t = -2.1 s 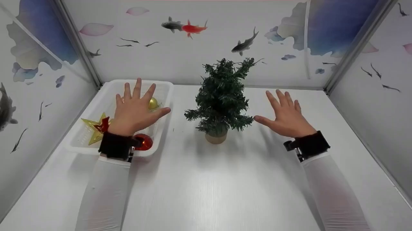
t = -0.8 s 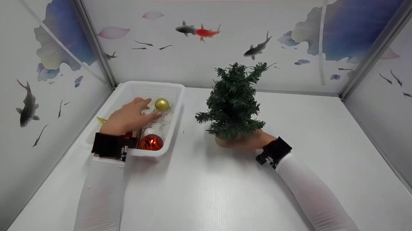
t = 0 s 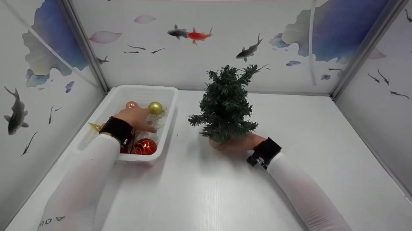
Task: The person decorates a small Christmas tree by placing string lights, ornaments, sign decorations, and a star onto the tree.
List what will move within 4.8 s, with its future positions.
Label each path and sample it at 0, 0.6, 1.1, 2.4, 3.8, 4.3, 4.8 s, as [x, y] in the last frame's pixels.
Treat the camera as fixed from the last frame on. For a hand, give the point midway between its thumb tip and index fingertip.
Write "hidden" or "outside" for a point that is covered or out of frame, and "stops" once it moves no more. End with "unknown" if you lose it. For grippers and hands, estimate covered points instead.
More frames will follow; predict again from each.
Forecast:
clear string lights with battery box: [154, 122] [156, 122] [157, 120] [147, 80] [219, 166] stops
left hand: [158, 124] [158, 130] [153, 122] [144, 64] [219, 155] [217, 156] [218, 159]
right hand: [218, 139] [219, 140] [220, 141] [218, 139] [226, 142] [235, 144] [224, 153]

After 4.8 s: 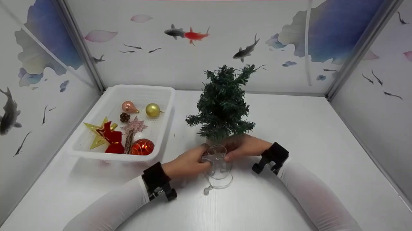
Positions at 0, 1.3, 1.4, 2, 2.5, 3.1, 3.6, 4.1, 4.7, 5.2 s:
clear string lights with battery box: [218, 167] [217, 168] [216, 168] [213, 169] [213, 170] [214, 167] [230, 164] [235, 163] [254, 158] [256, 156]
left hand: [215, 159] [213, 157] [213, 158] [210, 157] [204, 158] [183, 159] [180, 159] [179, 159] [186, 160] [184, 160]
right hand: [222, 153] [224, 152] [224, 152] [227, 152] [232, 150] [245, 145] [250, 142] [258, 137] [280, 126] [273, 123]

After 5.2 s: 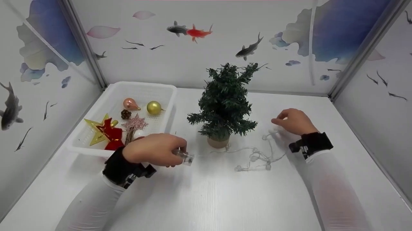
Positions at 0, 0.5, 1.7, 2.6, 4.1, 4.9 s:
clear string lights with battery box: [257, 156] [245, 157] [259, 146] [264, 132] [267, 126] [271, 131]
left hand: [184, 158] [190, 154] [200, 146] [199, 131] [209, 136] [202, 131]
right hand: [275, 123] [245, 152] [265, 140] [268, 124] [266, 115] [270, 124]

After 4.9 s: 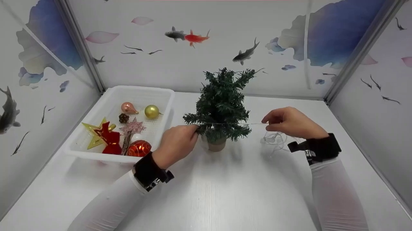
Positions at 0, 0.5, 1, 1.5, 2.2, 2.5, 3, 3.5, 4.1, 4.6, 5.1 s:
clear string lights with battery box: [267, 133] [268, 134] [269, 134] [270, 134] [271, 136] [270, 134] [270, 137] [271, 141] [254, 143] [272, 130] [270, 127]
right hand: [266, 127] [270, 128] [273, 127] [275, 128] [285, 133] [282, 126] [292, 123] [302, 128] [257, 142] [275, 122] [269, 101]

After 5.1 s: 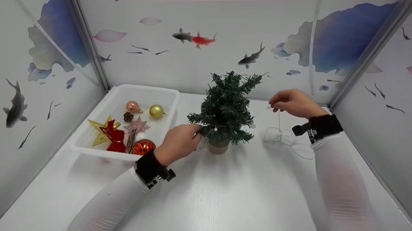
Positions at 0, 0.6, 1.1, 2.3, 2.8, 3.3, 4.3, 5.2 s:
clear string lights with battery box: [274, 132] [257, 124] [253, 123] [220, 127] [222, 127] [218, 126] [186, 118] [186, 122]
left hand: [202, 136] [204, 137] [194, 109] [225, 95] [226, 96] [221, 98] [197, 106] [191, 111]
right hand: [273, 106] [253, 98] [248, 98] [240, 91] [241, 90] [238, 96] [242, 108] [245, 108]

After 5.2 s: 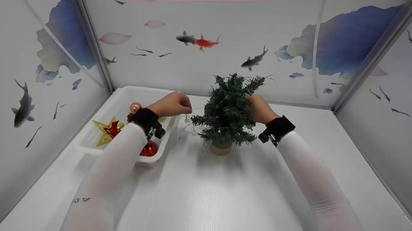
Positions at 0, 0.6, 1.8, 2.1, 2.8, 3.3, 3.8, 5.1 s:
clear string lights with battery box: [189, 123] [186, 127] [186, 146] [189, 146] [194, 145] [213, 154] stops
left hand: [194, 113] [195, 110] [197, 125] [204, 122] [207, 119] [220, 132] [222, 138] [225, 138]
right hand: [248, 111] [245, 111] [238, 111] [236, 110] stops

